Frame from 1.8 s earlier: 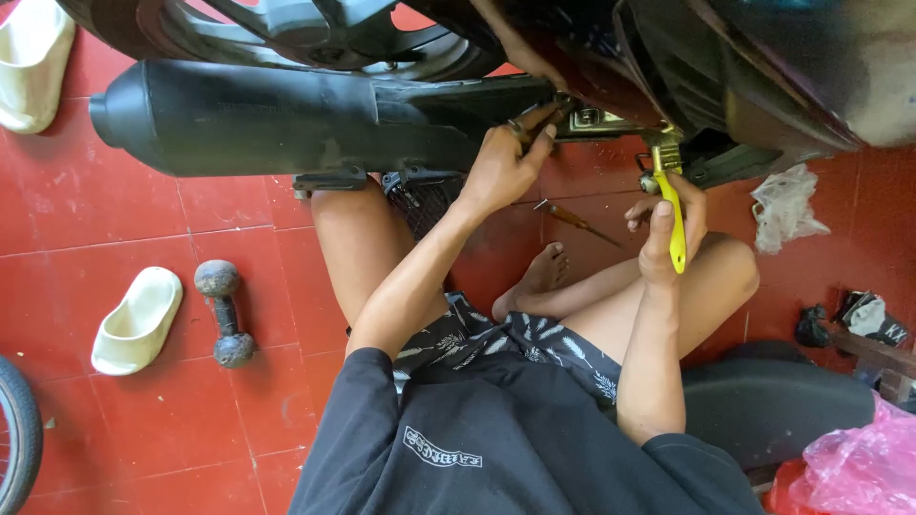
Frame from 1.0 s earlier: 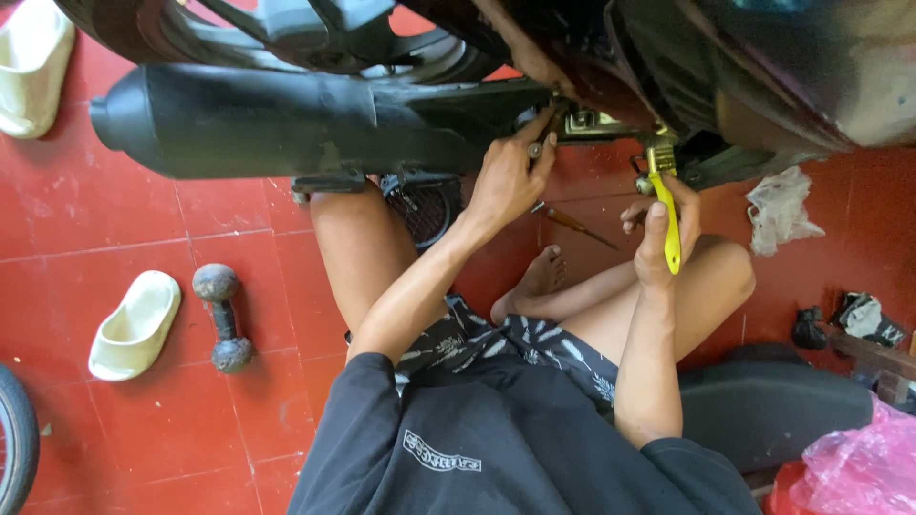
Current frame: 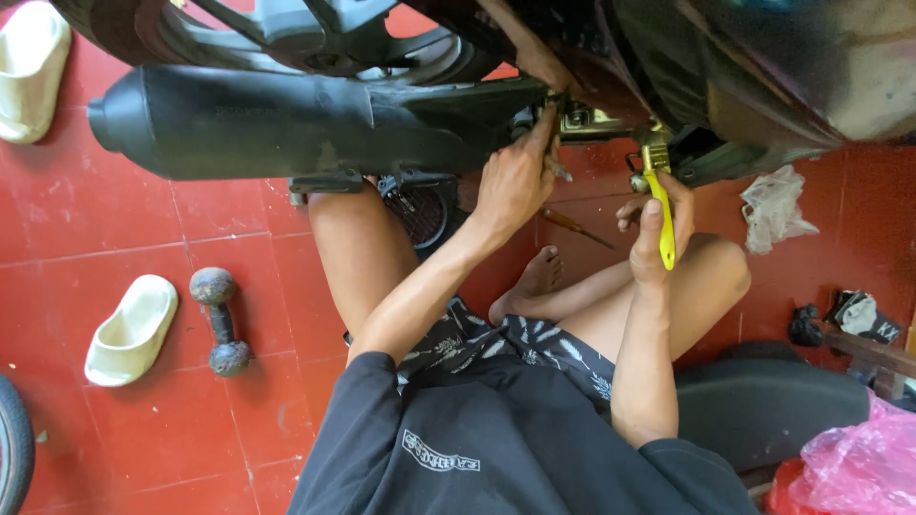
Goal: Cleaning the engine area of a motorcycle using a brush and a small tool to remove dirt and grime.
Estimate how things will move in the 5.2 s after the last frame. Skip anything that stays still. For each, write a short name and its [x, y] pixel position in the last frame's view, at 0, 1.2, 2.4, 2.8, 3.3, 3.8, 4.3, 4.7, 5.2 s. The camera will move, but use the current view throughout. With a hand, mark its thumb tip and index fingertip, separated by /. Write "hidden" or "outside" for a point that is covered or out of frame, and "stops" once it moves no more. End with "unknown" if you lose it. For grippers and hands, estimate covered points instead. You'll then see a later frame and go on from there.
yellow-handled paintbrush: [660, 193] [569, 198] [543, 251] [533, 248] [538, 253] [530, 255] [520, 254] [516, 254] [566, 219]
small brown-handled screwdriver: [551, 154] [510, 153] [551, 187] [562, 198] [564, 184] [541, 149] [509, 176] [506, 170] [499, 151]
left hand: [548, 160]/[551, 109] [514, 164]/[520, 137] [557, 156]/[562, 126] [558, 153]/[561, 118] [560, 150]/[561, 114] [557, 145]/[553, 117] [541, 139]/[545, 173] [539, 138]/[551, 140] [532, 130]/[539, 124]
right hand: [658, 202]/[657, 175] [559, 195]/[563, 170] [530, 249]/[543, 257] [522, 252]/[537, 256] [521, 257]/[539, 262] [523, 260]/[517, 241] [511, 261]/[514, 258] [512, 262]/[510, 250] [549, 231]/[560, 213]

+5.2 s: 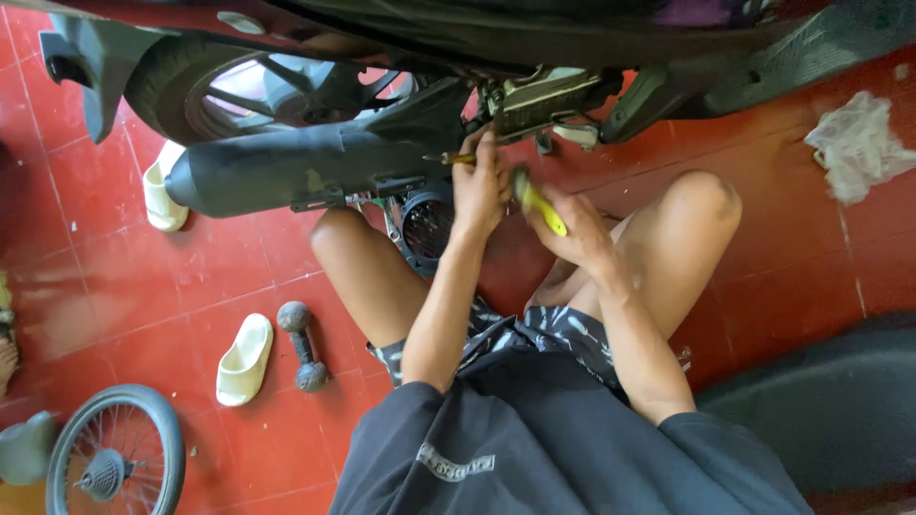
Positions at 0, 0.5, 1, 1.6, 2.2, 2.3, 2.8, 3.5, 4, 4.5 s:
yellow-handled paintbrush: [537, 202] [504, 167] [520, 168] [528, 171] [527, 160] [524, 162] [554, 191] [534, 198] stops
small brown-handled screwdriver: [464, 159] [354, 207] [300, 269] [324, 246] [351, 221] [370, 205] [499, 146] [480, 154] stops
left hand: [484, 135]/[493, 129] [373, 192]/[361, 173] [314, 266]/[316, 272] [396, 292]/[399, 293] [358, 221]/[363, 218] [385, 197]/[385, 185] [507, 143]/[504, 145] [499, 137]/[513, 138] [491, 137]/[508, 139] [492, 140]/[506, 140]
right hand: [524, 216]/[529, 197] [495, 162]/[490, 126] [506, 167]/[496, 138] [518, 169]/[511, 145] [514, 168]/[512, 136] [512, 169]/[506, 144] [550, 202]/[545, 188] [528, 203]/[521, 187] stops

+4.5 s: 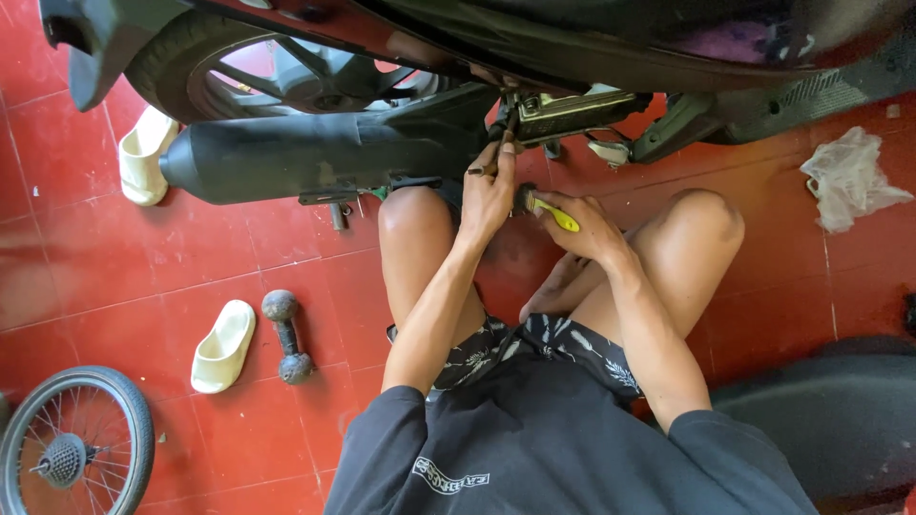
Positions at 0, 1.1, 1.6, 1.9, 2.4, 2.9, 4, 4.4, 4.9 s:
yellow-handled paintbrush: [547, 209] [546, 214] [544, 215] [546, 215] [543, 215] [541, 217] [545, 190] [506, 185] [547, 165]
small brown-handled screwdriver: [491, 166] [497, 163] [493, 163] [498, 163] [501, 163] [494, 160] [466, 157] [456, 171] [451, 168]
left hand: [509, 149]/[521, 148] [512, 145]/[527, 156] [512, 146]/[520, 148] [514, 147]/[525, 153] [516, 147]/[530, 156] [511, 145]/[523, 150] [489, 143]/[503, 148] [471, 143]/[484, 149] [468, 145]/[484, 147]
right hand: [543, 218]/[535, 201] [543, 221]/[531, 201] [542, 225]/[533, 204] [542, 219]/[533, 201] [540, 220]/[533, 201] [538, 224]/[532, 205] [534, 200]/[534, 167] [499, 179]/[493, 145] [550, 168]/[532, 148]

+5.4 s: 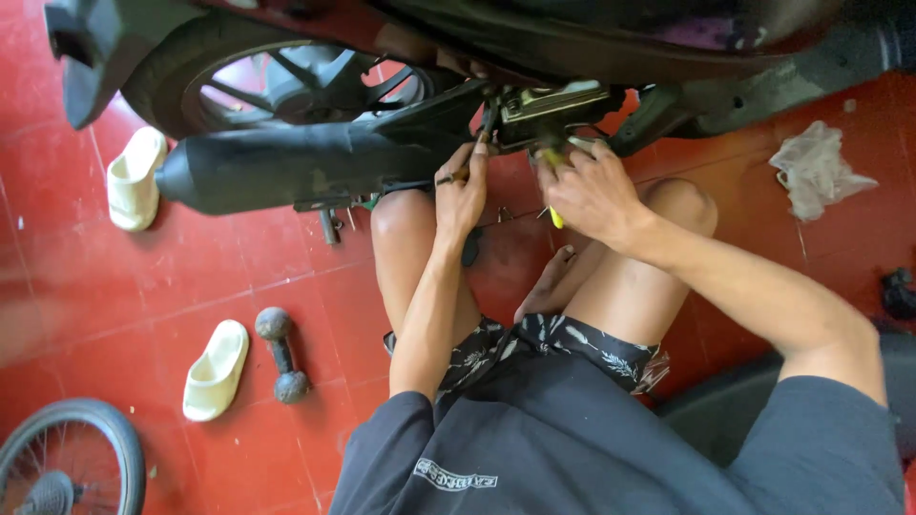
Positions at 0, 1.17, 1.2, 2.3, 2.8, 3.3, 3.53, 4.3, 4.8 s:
yellow-handled paintbrush: [551, 179] [550, 211] [549, 211] [540, 216] [543, 224] [538, 226] [540, 228] [538, 233] [537, 236]
small brown-handled screwdriver: [459, 173] [521, 177] [522, 177] [525, 177] stops
left hand: [481, 151]/[493, 153] [535, 141]/[529, 129] [535, 141]/[529, 130] [542, 143]/[535, 132] [537, 151]/[533, 133] [538, 151]/[533, 130] [536, 149]/[528, 133] [535, 148]/[526, 135] [532, 149]/[530, 129]
right hand: [551, 176]/[541, 154] [539, 211]/[549, 216] [540, 212]/[550, 217] [529, 218]/[544, 224] [529, 225]/[549, 230] [531, 229]/[532, 224] [531, 233]/[543, 235] stops

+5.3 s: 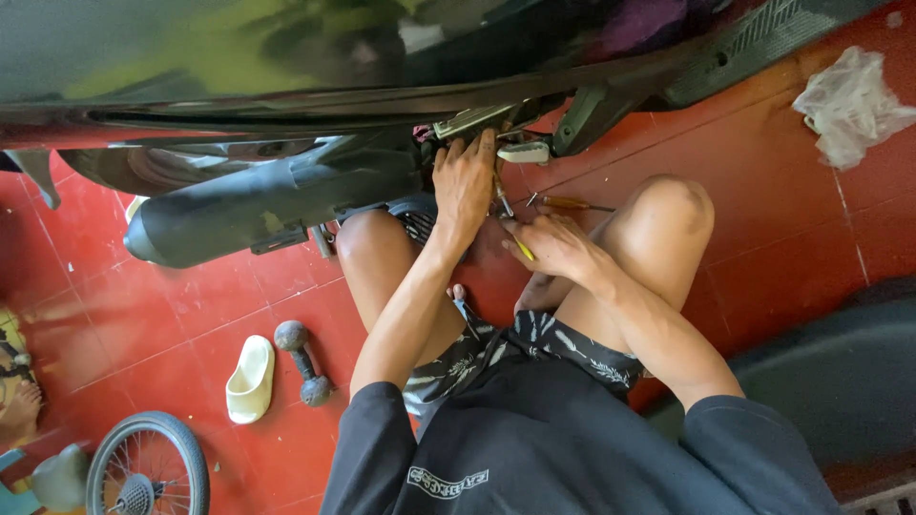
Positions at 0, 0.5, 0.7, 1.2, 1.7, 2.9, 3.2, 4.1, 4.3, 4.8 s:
yellow-handled paintbrush: [518, 242] [520, 243] [519, 242] [517, 241] [518, 241] [516, 242] [516, 245] [544, 163] [508, 176] [478, 199]
small brown-handled screwdriver: [498, 186] [492, 195] [496, 190] [497, 187] [497, 189] [498, 192] [504, 189] [397, 172] stops
left hand: [501, 151]/[489, 132] [496, 150]/[483, 151] [498, 150]/[487, 134] [498, 149]/[486, 129] [500, 157]/[492, 143] [504, 150]/[492, 150] [500, 151]/[491, 133] [407, 159]/[417, 177] [403, 155]/[416, 174] [392, 158]/[411, 171]
right hand: [510, 244]/[520, 241] [512, 244]/[518, 238] [511, 245]/[523, 243] [510, 244]/[527, 243] [513, 246]/[531, 248] [512, 243]/[518, 236] [510, 243]/[514, 233] [558, 159]/[543, 143] [520, 179]/[516, 156] [486, 219]/[478, 209]

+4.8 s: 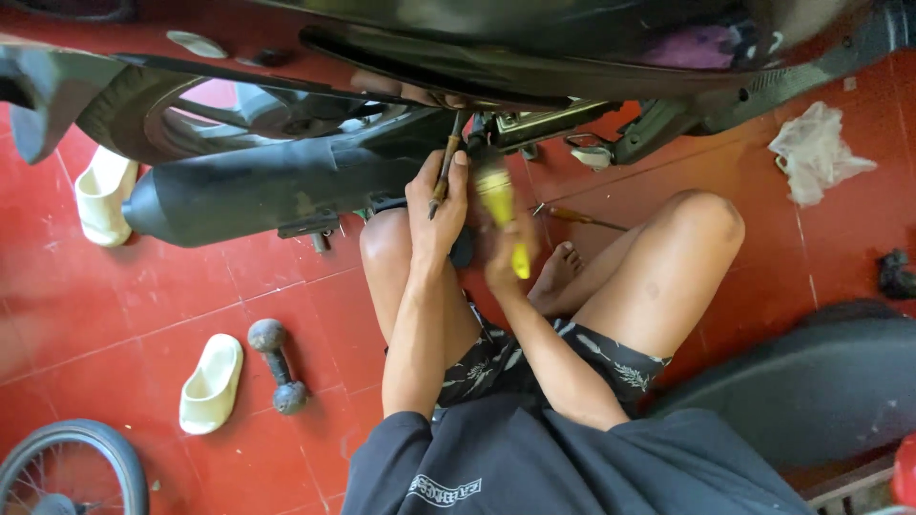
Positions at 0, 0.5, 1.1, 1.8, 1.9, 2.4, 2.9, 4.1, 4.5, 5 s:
yellow-handled paintbrush: [501, 207] [528, 194] [634, 166] [612, 116] [589, 121] [581, 132] [631, 136] [686, 180] [677, 180] [675, 176]
small brown-handled screwdriver: [447, 164] [456, 173] [482, 190] [486, 189] [484, 193] [485, 195] [484, 195] [500, 207] [501, 204] [530, 197]
left hand: [453, 152]/[465, 168] [468, 157]/[476, 179] [507, 170]/[492, 190] [507, 174]/[498, 188] [505, 173]/[497, 192] [506, 175]/[499, 195] [506, 180]/[499, 187] [527, 158]/[508, 157] [522, 154]/[499, 148] [542, 146]/[534, 140]
right hand: [507, 227]/[498, 217] [535, 194]/[537, 167] [628, 161]/[628, 148] [591, 100]/[595, 117] [573, 95]/[576, 127] [557, 109]/[548, 130] [610, 108]/[606, 140] [724, 175]/[658, 183] [705, 169]/[643, 178] [702, 165]/[640, 175]

